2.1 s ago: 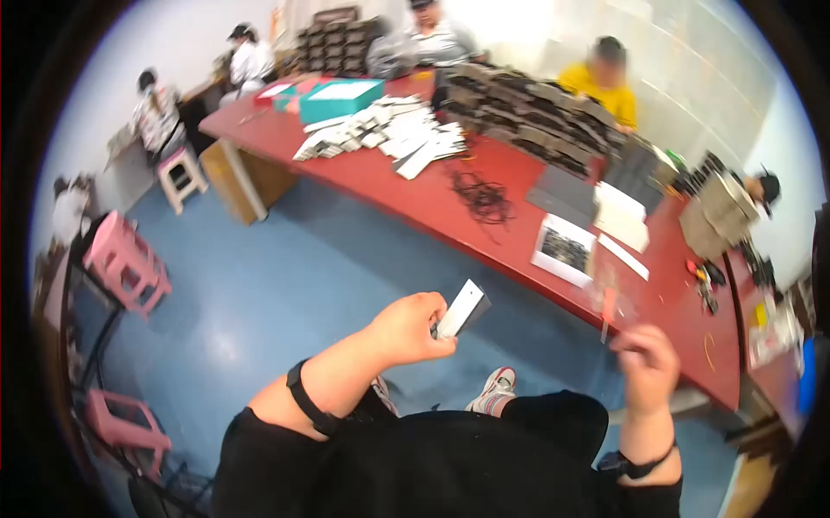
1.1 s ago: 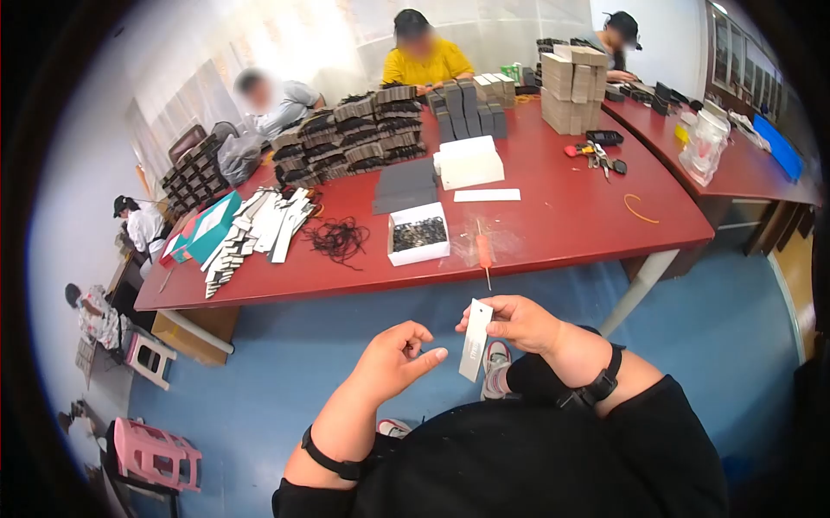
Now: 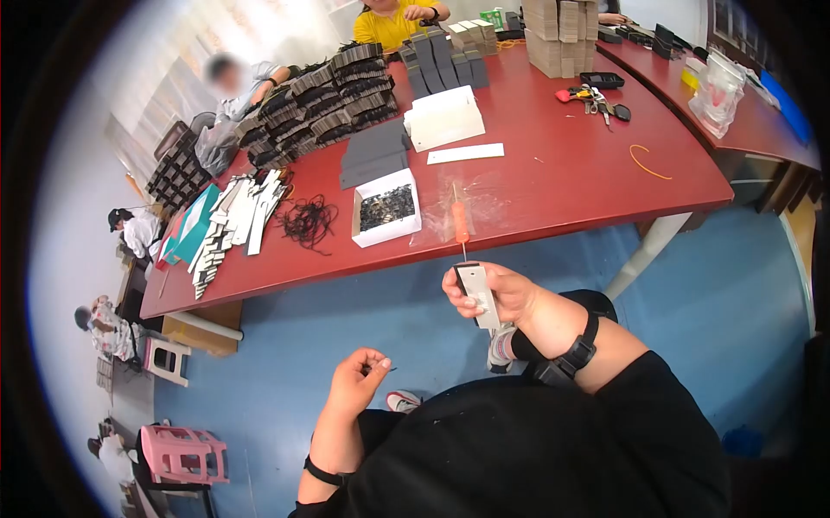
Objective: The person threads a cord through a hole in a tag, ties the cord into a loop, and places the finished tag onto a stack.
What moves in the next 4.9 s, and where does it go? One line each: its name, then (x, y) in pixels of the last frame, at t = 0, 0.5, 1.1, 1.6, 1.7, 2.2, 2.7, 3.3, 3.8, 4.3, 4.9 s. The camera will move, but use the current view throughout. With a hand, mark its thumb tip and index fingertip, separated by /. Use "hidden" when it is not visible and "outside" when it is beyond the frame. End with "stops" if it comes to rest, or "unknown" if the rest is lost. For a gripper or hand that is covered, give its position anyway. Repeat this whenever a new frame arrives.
white and dark paper tag pair: (479, 295) (474, 282) (470, 263) (470, 263) (470, 263) (472, 262) (475, 266) (448, 314) (447, 347) (426, 331) (416, 382)
black cord: (389, 370) (393, 369) (469, 266) (467, 270) (465, 279) (473, 263) (422, 270) (456, 295) (453, 298) (457, 290) (438, 309)
left hand: (388, 363)/(384, 364) (390, 364)/(387, 362) (434, 241)/(444, 245) (427, 245)/(443, 249) (424, 247)/(436, 251) (434, 232)/(446, 238) (375, 263)/(382, 269) (441, 329)/(440, 326) (443, 330)/(446, 327) (444, 320)/(441, 291) (424, 325)/(401, 275)
right hand: (495, 271)/(450, 284) (485, 249)/(451, 276) (509, 265)/(485, 265) (501, 275)/(486, 268) (497, 277)/(484, 271) (488, 267)/(475, 255) (468, 271)/(454, 265) (469, 308)/(462, 296) (463, 280)/(456, 283) (474, 280)/(460, 288) (428, 309)/(422, 310)

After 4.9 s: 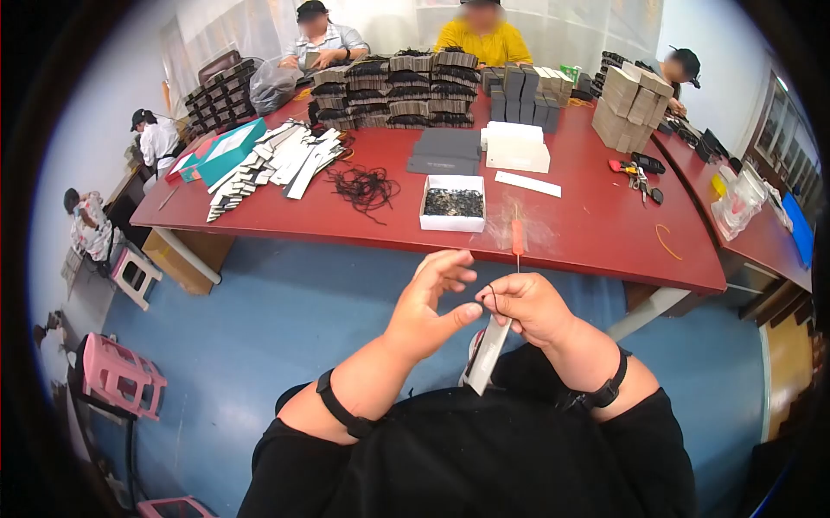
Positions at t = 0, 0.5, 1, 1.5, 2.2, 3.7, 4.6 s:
white and dark paper tag pair: (488, 354) (469, 313) (373, 127) hidden hidden hidden hidden
white paper tag: (528, 184) (528, 184) (528, 184) (528, 184) (528, 184) (564, 220) (525, 294)
dark gray paper tag: hidden hidden hidden hidden hidden (414, 164) (512, 284)
left hand: (480, 312)/(472, 262) (487, 328)/(471, 305) (384, 164)/(364, 139) (401, 370)/(413, 360) (384, 350)/(380, 343) (385, 165)/(380, 157) (468, 289)/(468, 258)
right hand: (487, 299)/(478, 300) (551, 252)/(549, 256) (575, 211)/(580, 193) (572, 233)/(577, 213) (568, 234)/(570, 210) (578, 235)/(581, 217) (527, 307)/(520, 301)

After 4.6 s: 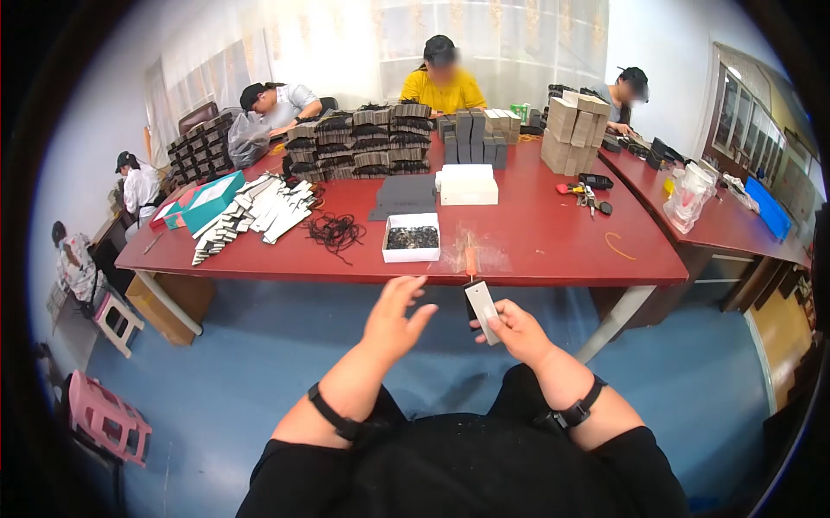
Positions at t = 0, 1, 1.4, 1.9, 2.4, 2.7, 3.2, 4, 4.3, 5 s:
white paper tag: (485, 312) (475, 290) stops
black cord: hidden (338, 251) (380, 294) (649, 348) (509, 297) (475, 282) (445, 347) (544, 261) (523, 271) (453, 311)
small safety pin: hidden hidden hidden hidden hidden (409, 231) (423, 291) (431, 319) (410, 301) hidden
left hand: (430, 308)/(426, 280) (357, 275)/(353, 272) (379, 295)/(378, 290) (363, 241)/(363, 218) (409, 235)/(404, 231) (403, 231)/(405, 232) (423, 301)/(414, 293) (430, 319)/(436, 326) (407, 302)/(402, 299) (452, 318)/(443, 283)
right hand: (487, 321)/(481, 318) (437, 329)/(426, 305) (389, 313)/(389, 312) (702, 287)/(695, 295) (506, 292)/(506, 294) (473, 273)/(472, 277) (436, 305)/(436, 310) (552, 250)/(547, 247) (526, 265)/(522, 263) (461, 307)/(456, 306)

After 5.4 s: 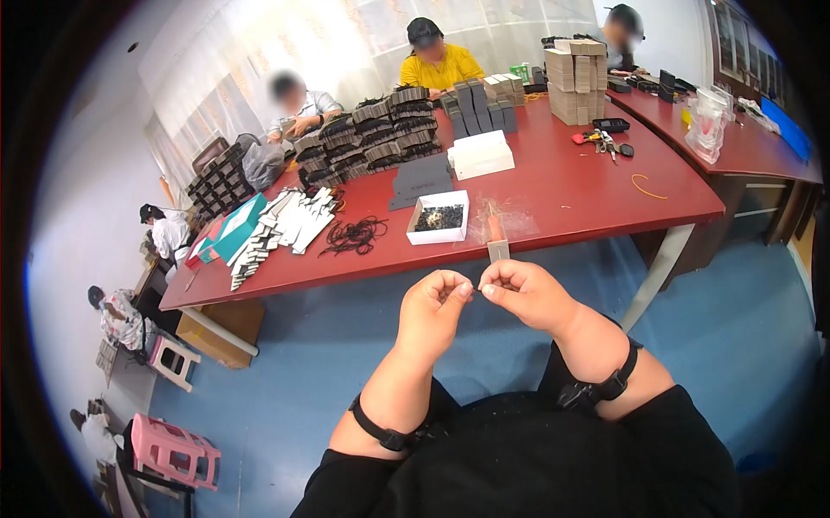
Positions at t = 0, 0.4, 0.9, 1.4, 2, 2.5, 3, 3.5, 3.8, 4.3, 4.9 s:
black cord: (479, 289) (488, 287) (499, 290) (477, 300) (479, 285) (484, 311) (483, 296) stops
left hand: (470, 287)/(468, 286) (468, 286)/(467, 290) (477, 315)/(486, 288) (481, 312)/(470, 318) (481, 291)/(473, 290) (479, 320)/(480, 309) (481, 305)/(477, 300) (489, 308)/(476, 269) (484, 304)/(478, 278) (488, 306)/(481, 291) (477, 300)/(472, 295)
right hand: (485, 290)/(481, 291) (487, 290)/(484, 293) (494, 300)/(498, 295) (494, 292)/(499, 284) (485, 274)/(479, 280) (490, 316)/(489, 311) (492, 305)/(490, 300) (495, 284)/(492, 289) (495, 286)/(492, 291) (493, 287)/(489, 292) (494, 296)/(485, 296)

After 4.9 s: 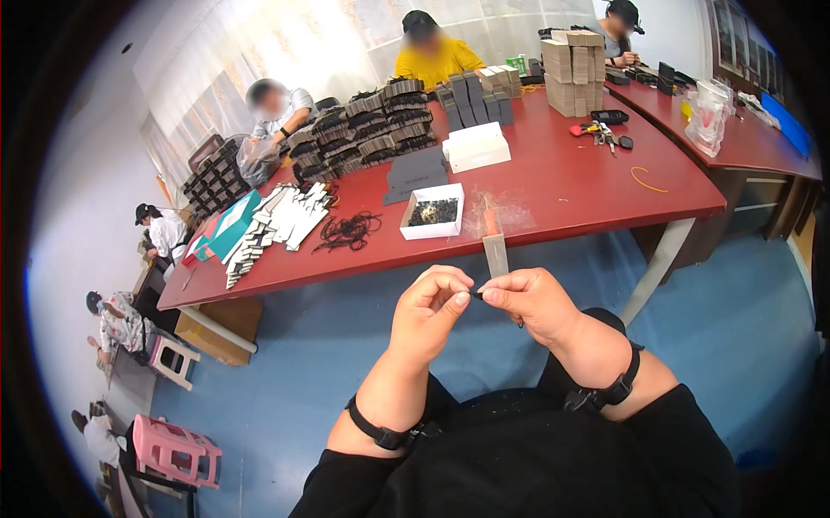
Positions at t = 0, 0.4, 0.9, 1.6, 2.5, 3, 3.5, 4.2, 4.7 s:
black cord: (481, 295) (484, 292) (484, 295) (485, 304) (499, 288) (499, 270) (497, 293) stops
small safety pin: hidden hidden hidden hidden (486, 315) (472, 284) (474, 283) (473, 285) (477, 289)
left hand: (471, 298)/(466, 293) (478, 299)/(474, 285) (472, 292)/(473, 287) (480, 312)/(467, 291) (480, 318)/(467, 302) (466, 293)/(446, 280) (464, 292)/(444, 286) (466, 296)/(446, 291) (470, 297)/(454, 297)
right hand: (488, 294)/(480, 293) (490, 286)/(482, 290) (489, 299)/(481, 298) (494, 300)/(492, 299) (508, 281)/(504, 282) (505, 284)/(503, 283) (493, 302)/(500, 298) stops

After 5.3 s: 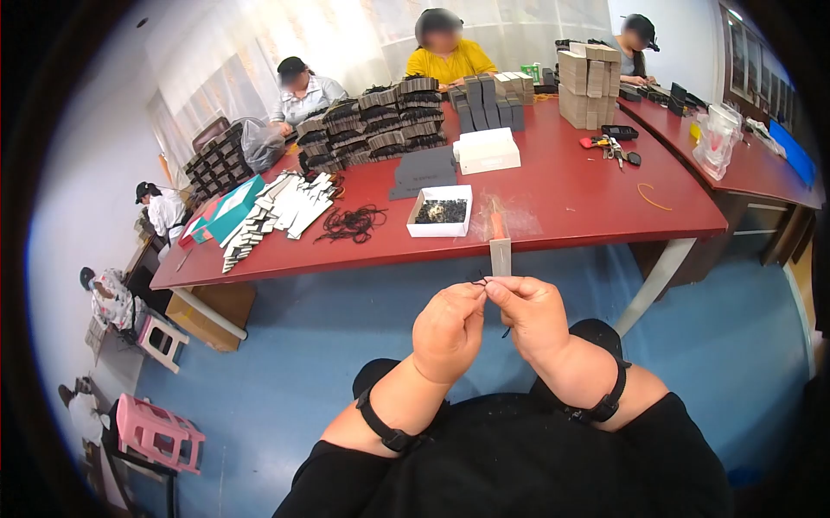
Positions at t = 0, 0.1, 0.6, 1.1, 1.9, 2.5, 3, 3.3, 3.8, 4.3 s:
black cord: (485, 284) (490, 281) (501, 326) (501, 297) (483, 280) (480, 275) (484, 301) (486, 317) (480, 288) (483, 292)
left hand: (484, 296)/(477, 299) (486, 297)/(481, 294) (481, 313)/(479, 296) (470, 317)/(482, 292) (469, 277)/(466, 285) (480, 280)/(474, 278) (481, 307)/(476, 299) (480, 318)/(478, 305) (482, 293)/(478, 289) (482, 304)/(469, 294)
right hand: (492, 289)/(484, 283) (495, 281)/(487, 280) (485, 301)/(482, 305) (489, 307)/(487, 308) (487, 288)/(487, 286) (491, 274)/(478, 277) (490, 307)/(493, 299) (495, 322)/(495, 313) (489, 299)/(488, 292) (491, 287)/(486, 292)

